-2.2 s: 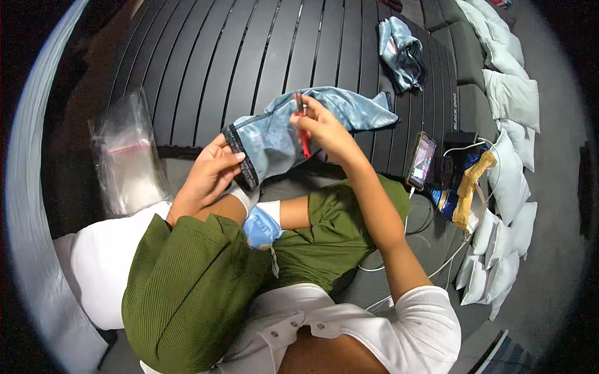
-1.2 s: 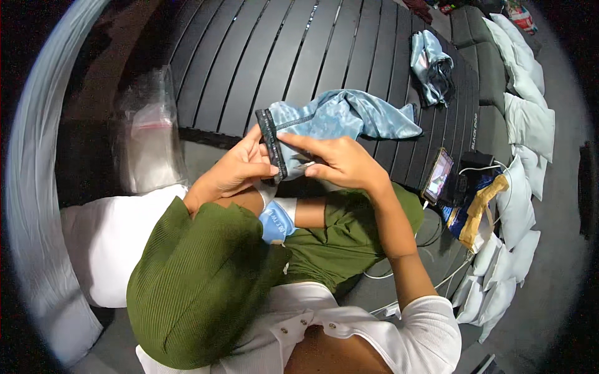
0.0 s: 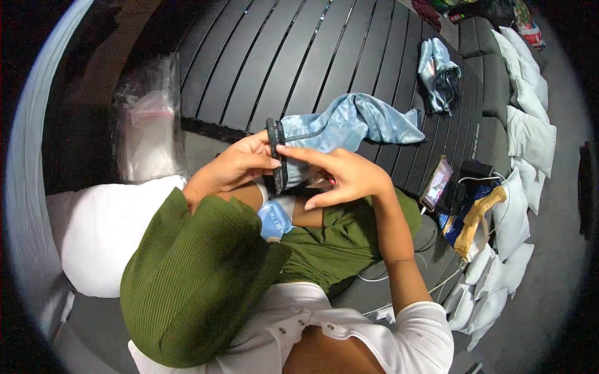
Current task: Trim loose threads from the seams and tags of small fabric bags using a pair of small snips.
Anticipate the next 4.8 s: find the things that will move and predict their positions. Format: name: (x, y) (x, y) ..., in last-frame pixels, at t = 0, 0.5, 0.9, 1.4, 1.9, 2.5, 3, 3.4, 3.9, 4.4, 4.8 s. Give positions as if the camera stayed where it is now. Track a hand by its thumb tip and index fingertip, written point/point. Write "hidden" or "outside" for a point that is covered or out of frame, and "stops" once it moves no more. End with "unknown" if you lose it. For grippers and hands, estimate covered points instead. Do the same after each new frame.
camouflage fabric bag with red patch and pale blue inside: (342, 123) (342, 123) (344, 124) (339, 128) (326, 120) (322, 89) (295, 86) (303, 81) (374, 109) (389, 152) (259, 56)
red thread snips: (327, 180) (325, 179) (325, 176) (327, 178) (384, 144) (431, 116) (407, 117) (410, 126) (415, 143) stops
left hand: (278, 162)/(295, 136) (278, 166)/(297, 134) (269, 140)/(287, 141) (280, 166)/(293, 140) (265, 144)/(274, 117) (195, 49)/(208, 44) (219, 58)/(224, 64) (267, 71)/(267, 89) (341, 119)/(326, 116) (362, 226)/(363, 236) (219, 2)/(224, 17)
right hand: (312, 206)/(285, 148) (312, 204)/(285, 148) (308, 200)/(284, 145) (313, 199)/(286, 158) (370, 131)/(373, 122) (422, 129)/(418, 124) (404, 113)/(414, 117) (402, 116)/(403, 109) (294, 76)/(294, 64) (373, 131)/(415, 81) (292, 66)/(284, 55)

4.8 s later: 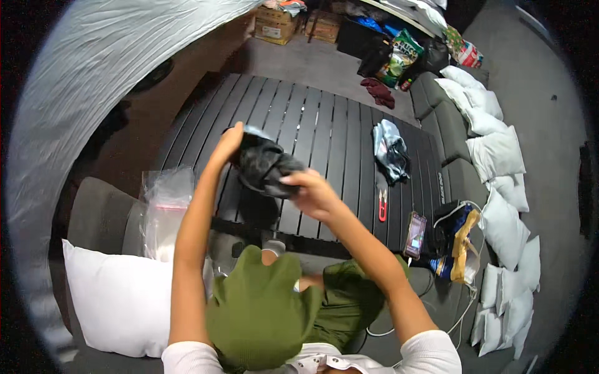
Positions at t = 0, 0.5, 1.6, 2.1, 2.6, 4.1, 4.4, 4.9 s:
camouflage fabric bag with red patch and pale blue inside: (265, 166) (297, 191) (310, 176) (302, 173) (298, 172) (290, 189) (290, 181) (294, 199)
left hand: (232, 123)/(234, 134) (225, 150)/(221, 150) (226, 148)/(229, 135) (243, 151)/(231, 146) (248, 170)/(238, 153) (226, 205)/(215, 189) (203, 184)/(203, 174) (222, 187)/(221, 206)
right hand: (289, 172)/(282, 165) (368, 173)/(361, 173) (414, 185)/(418, 176) (369, 174)/(368, 167) (359, 190)/(356, 188) (360, 217)/(356, 214) (376, 205)/(373, 201) (363, 184)/(360, 181)

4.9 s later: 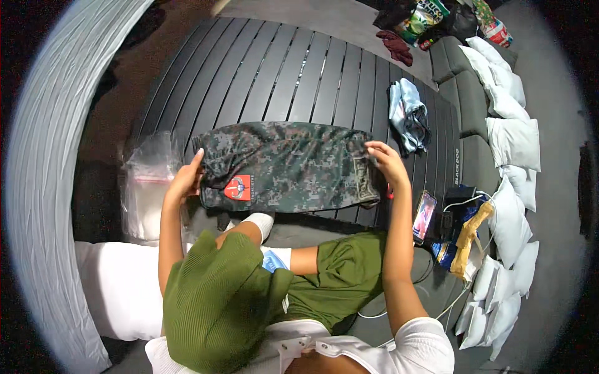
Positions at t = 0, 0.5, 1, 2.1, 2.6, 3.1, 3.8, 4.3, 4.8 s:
camouflage fabric bag with red patch and pale blue inside: (285, 166) (296, 140) (288, 169) (281, 150) (287, 152) (284, 153) (284, 148) (286, 158) (286, 163)
left hand: (202, 153)/(203, 175) (124, 130)/(139, 127) (178, 105)/(187, 107) (202, 182)/(194, 153) (196, 186)/(188, 167) (194, 177)/(186, 159) (208, 134)/(211, 123) (206, 150)/(207, 136) (197, 142)/(195, 132)
right hand: (369, 152)/(366, 147) (461, 165)/(462, 148) (407, 135)/(406, 122) (378, 173)/(384, 172) (376, 188)/(384, 183) (369, 179)/(377, 180) (370, 148)/(371, 153) (374, 151)/(374, 153) (392, 169)/(401, 168)

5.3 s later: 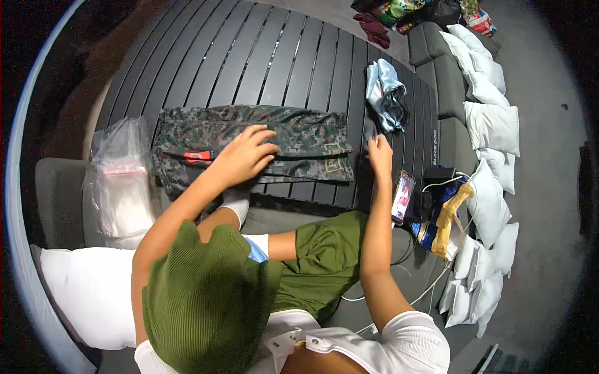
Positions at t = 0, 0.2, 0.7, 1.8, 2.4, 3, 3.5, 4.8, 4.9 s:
camouflage fabric bag with red patch and pale blue inside: (253, 147) (255, 146) (249, 154) (232, 163) (232, 164) (226, 161) (225, 163) (235, 170) (235, 171)
red thread snips: (373, 141) (361, 127) (311, 150) (332, 131) (313, 139) (312, 145) (304, 149) (290, 160) (291, 158)
left hand: (269, 157)/(275, 148) (265, 162)/(271, 153) (328, 106)/(338, 106) (279, 161)/(286, 165) (277, 162)/(278, 151) (271, 164)/(259, 159) (278, 170)/(278, 163) (258, 161)/(261, 150) (257, 160)/(261, 150)
right hand: (369, 140)/(372, 143) (345, 124)/(356, 119) (338, 148)/(343, 147) (307, 146)/(305, 142) (291, 150)/(293, 150) (284, 151)/(286, 148) (280, 157)/(280, 157) (271, 156)/(275, 149) (273, 153)/(277, 147)

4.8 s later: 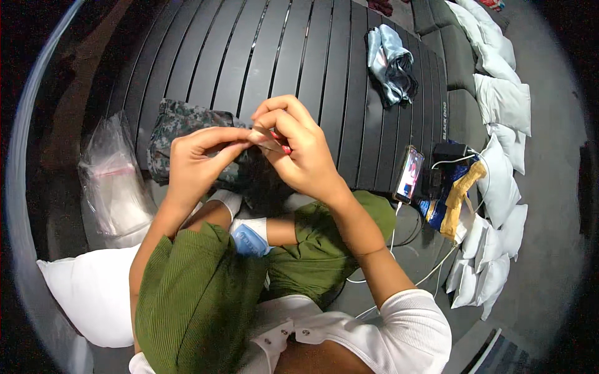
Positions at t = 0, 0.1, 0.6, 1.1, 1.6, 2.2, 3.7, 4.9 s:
camouflage fabric bag with red patch and pale blue inside: (225, 154) (224, 155) (216, 150) (212, 149) (205, 150) (202, 150) (202, 145) (200, 145)
red thread snips: (278, 143) (279, 141) (310, 122) (287, 144) (283, 151) (285, 156) (299, 132) (290, 146)
left hand: (243, 145)/(247, 133) (242, 144)/(246, 133) (246, 135)/(251, 130) (247, 132)/(249, 129) (256, 137)/(257, 137) (261, 140)/(264, 144) (251, 147)/(258, 150) (242, 141)/(256, 140)
right hand: (257, 139)/(261, 131) (259, 136)/(263, 129) (302, 128)/(313, 128) (271, 154)/(294, 147) (263, 155)/(291, 151) (267, 164)/(293, 157) (289, 145)/(302, 132) (284, 150)/(297, 141)

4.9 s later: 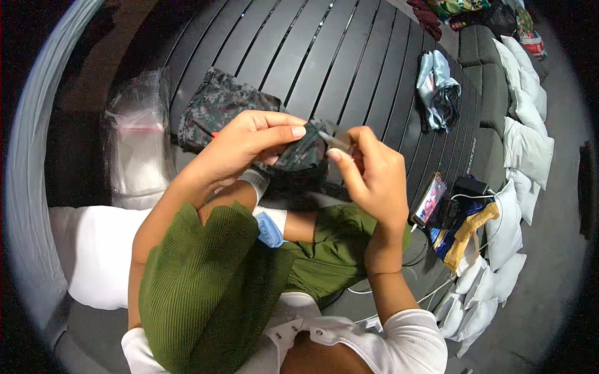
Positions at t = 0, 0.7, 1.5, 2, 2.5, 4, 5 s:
camouflage fabric bag with red patch and pale blue inside: (253, 123) (253, 123) (254, 122) (253, 123) (251, 125) (280, 123) (282, 160)
red thread snips: (344, 148) (359, 149) (349, 157) (333, 155) (332, 156) (426, 142) (405, 136)
left hand: (301, 131)/(311, 134) (303, 131)/(313, 136) (304, 134)/(313, 140) (302, 129)/(308, 146) (296, 128)/(302, 146) (278, 70)/(280, 73) (329, 177)/(338, 178)
right hand: (337, 151)/(352, 145) (346, 156)/(364, 147) (335, 162)/(352, 150) (324, 164)/(342, 153) (322, 164)/(341, 154) (407, 142)/(417, 145) (408, 126)/(389, 125)

